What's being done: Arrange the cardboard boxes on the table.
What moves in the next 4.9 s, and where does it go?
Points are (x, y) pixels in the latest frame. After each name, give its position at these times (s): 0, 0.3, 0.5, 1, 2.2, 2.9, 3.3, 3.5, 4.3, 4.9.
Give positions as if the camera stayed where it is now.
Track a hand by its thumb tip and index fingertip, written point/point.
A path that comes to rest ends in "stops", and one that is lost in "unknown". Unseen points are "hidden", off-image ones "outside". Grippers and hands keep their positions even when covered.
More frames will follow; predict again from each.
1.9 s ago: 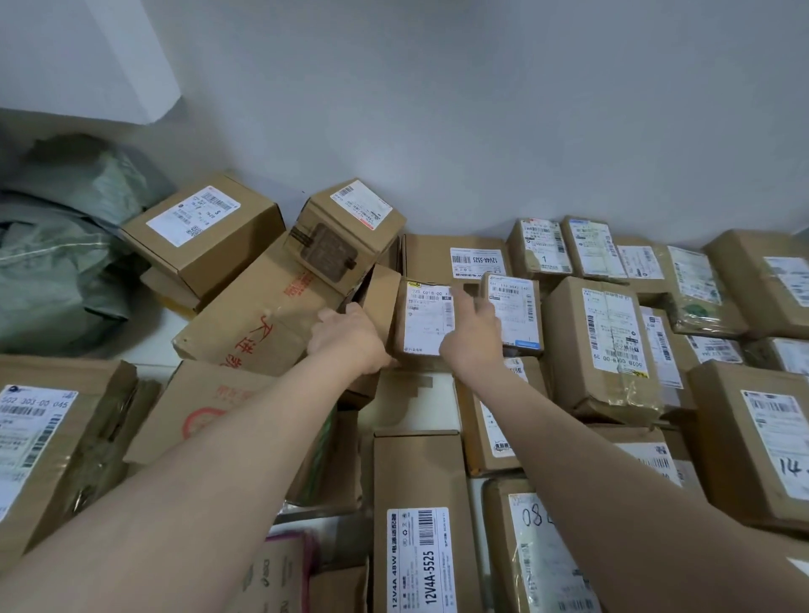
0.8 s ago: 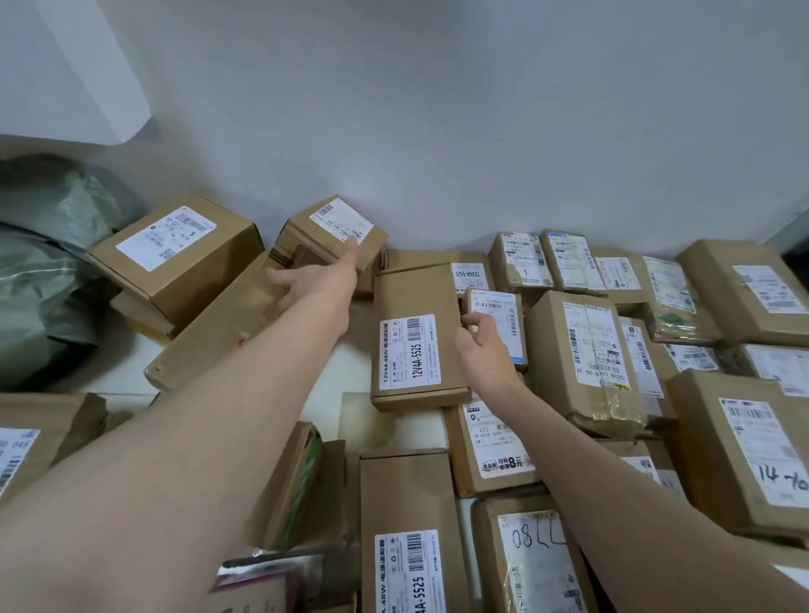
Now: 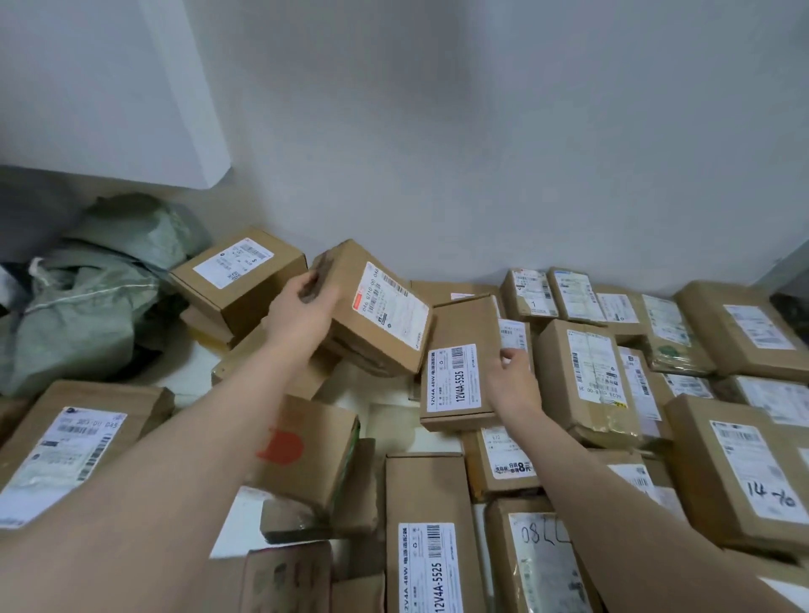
flat brown box labelled 12V4A-5525: (461, 361) (483, 382) (514, 381) stops
brown box with red-cornered label and dark end patch: (370, 310) (393, 334) (398, 354) (368, 380) (351, 388) (337, 388) (373, 358) (355, 356) stops
long brown box with red Chinese lettering: (259, 354) (259, 354) (259, 354) (259, 354) (280, 350) (268, 350) (306, 363) (279, 370) (300, 397) (300, 397)
square brown mailer box with white label: (240, 278) (240, 278) (240, 278) (240, 278) (240, 278) (240, 278) (240, 278) (240, 278) (283, 267) (292, 266)
small brown box with red-cornered, marked label: (205, 324) (205, 324) (205, 324) (205, 324) (205, 324) (205, 324) (205, 324) (205, 324) (230, 296) (235, 279)
left hand: (338, 280)/(318, 268) (375, 294)/(359, 272) (372, 294)/(373, 280) (370, 338)/(348, 297) (275, 381)/(248, 333) (286, 363)/(247, 315) (311, 328)/(264, 305) (257, 290)/(215, 274) (199, 289)/(187, 262) (253, 322)/(204, 289)
right hand: (496, 351)/(501, 349) (487, 353)/(504, 328) (422, 318)/(452, 299) (386, 352)/(407, 309) (386, 364)/(385, 334) (319, 405)/(334, 352) (372, 376)/(374, 356) (350, 314)/(348, 289) (285, 254)/(301, 269) (308, 258)/(318, 272)

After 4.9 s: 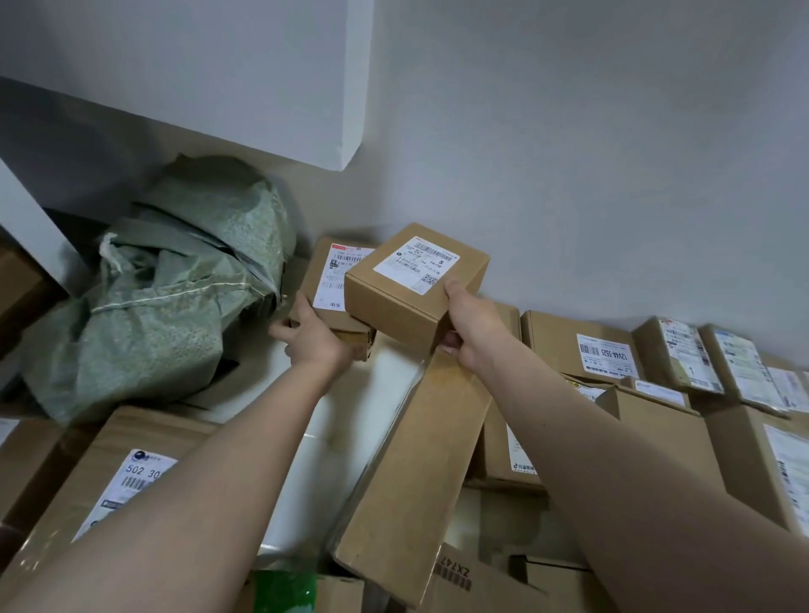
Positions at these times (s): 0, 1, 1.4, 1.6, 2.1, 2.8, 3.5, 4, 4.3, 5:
long brown box with red Chinese lettering: (417, 468) (417, 468) (410, 469) (414, 462) (415, 408) (416, 415) (423, 417) (426, 412) (421, 423) (414, 426)
square brown mailer box with white label: (416, 283) (311, 399) (308, 402) (293, 410) stops
brown ZX747 box with blue-marked label: (474, 586) (474, 586) (474, 586) (474, 586) (474, 586) (474, 586) (474, 586) (474, 586) (474, 586) outside
left hand: (357, 345)/(301, 293) (311, 402)/(280, 362) (292, 425)/(271, 384) (331, 403)/(316, 374) (368, 380)/(363, 392) (384, 378)/(376, 346) (435, 408)/(378, 371) (398, 400)/(393, 376) (372, 430)/(367, 396) (433, 520)/(415, 474)
right hand: (445, 280)/(446, 295) (352, 408)/(366, 411) (382, 405)/(387, 363) (377, 425)/(458, 369) (461, 382)/(474, 369) (480, 363)/(436, 389) (438, 392)/(413, 394) (452, 431)/(445, 416) (478, 453)/(469, 431) outside/(494, 552)

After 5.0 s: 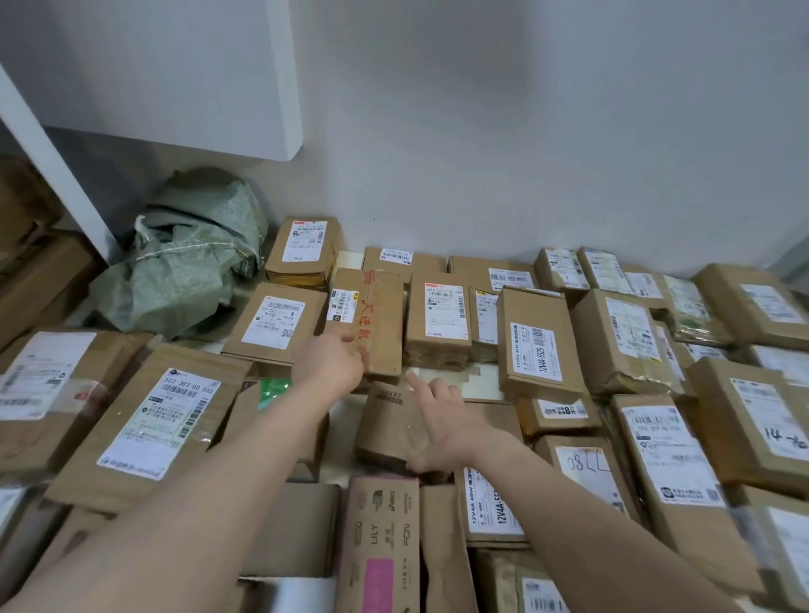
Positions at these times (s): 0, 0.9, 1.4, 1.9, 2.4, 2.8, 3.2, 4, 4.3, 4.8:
brown ZX747 box with blue-marked label: (402, 426) (422, 412) (412, 428) stops
brown box with green tape: (272, 415) (272, 415) (279, 430) (310, 406) (318, 414) (320, 415) (311, 421) stops
pink and brown box with brand logos: (380, 546) (380, 546) (380, 546) (380, 546) (380, 546) (380, 546) (385, 537) (351, 512) (353, 521) (352, 522)
narrow worn brown box with white label: (445, 550) (445, 550) (445, 550) (445, 550) (445, 550) (445, 550) (452, 595) outside outside outside
left hand: (361, 347)/(352, 330) (390, 412)/(388, 388) (259, 371)/(241, 359) (260, 349)/(278, 336) (276, 406)/(264, 383) (293, 403)/(281, 366) (407, 512)/(342, 450) outside/(321, 535) outside/(320, 540) outside/(314, 547)
right hand: (407, 463)/(405, 368) (440, 415)/(446, 406) (379, 384)/(372, 370) (314, 406)/(358, 352) (354, 421)/(363, 403) (382, 418)/(379, 393) (462, 517)/(459, 499) outside/(489, 606) outside outside

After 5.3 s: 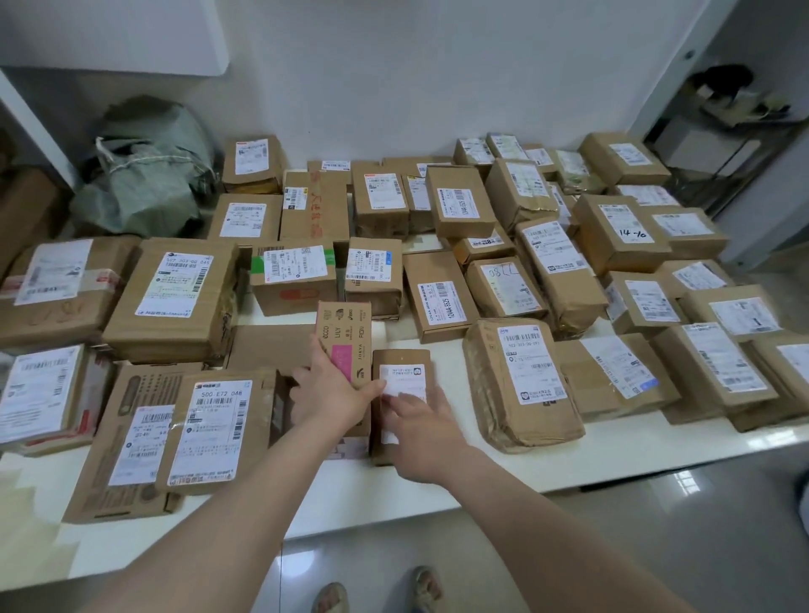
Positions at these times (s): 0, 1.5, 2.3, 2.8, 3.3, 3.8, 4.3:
pink and brown box with brand logos: (343, 367) (367, 369) (400, 361) (400, 361) (400, 361) (400, 361) (398, 368)
narrow worn brown box with white label: (402, 398) (455, 389) stops
small flat brown mailer box: (268, 349) (268, 349) (268, 349) (274, 351) (300, 339) stops
taped brown box with large shipping label: (221, 428) (221, 428) (221, 428) (221, 428) (221, 428) (221, 428) (248, 433)
left hand: (382, 381)/(309, 333) (351, 361)/(332, 349) (249, 379)/(206, 360) (248, 363)/(235, 355) (225, 314)/(230, 337) (253, 355)/(258, 349) (257, 411)/(196, 365)
right hand: (393, 441)/(380, 405) (395, 347)/(382, 378) (326, 360)/(315, 342) (305, 350)/(315, 343) (320, 301)/(335, 316) (316, 362)/(304, 359) (343, 360)/(352, 317)

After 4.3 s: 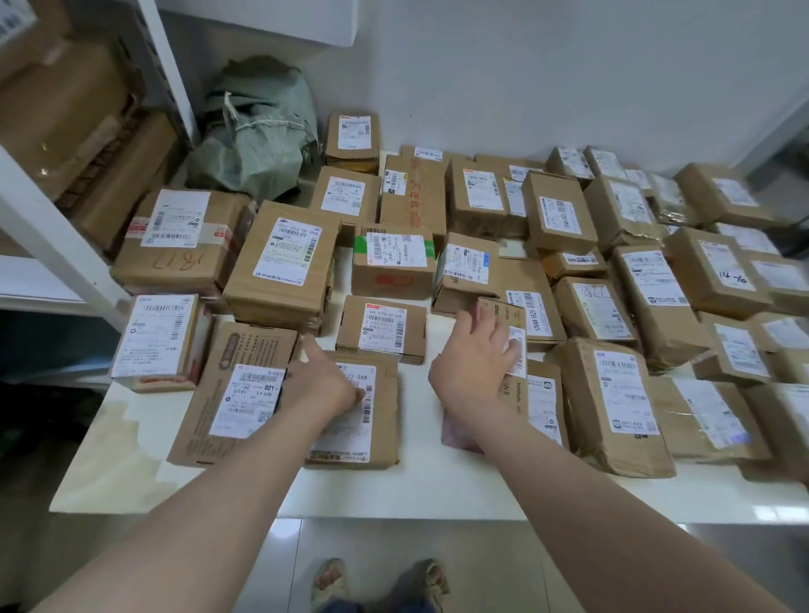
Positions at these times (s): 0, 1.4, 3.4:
taped brown box with large shipping label: (346, 411) (407, 389) (407, 389)
flat printed brown box with white label: (236, 394) (259, 389) (346, 382)
small box with red-printed tape and full-face label: (162, 340) (157, 339) (306, 337)
left hand: (358, 391)/(303, 335) (186, 378)/(172, 338) unknown
right hand: (450, 358)/(463, 316) (285, 425)/(273, 389) unknown

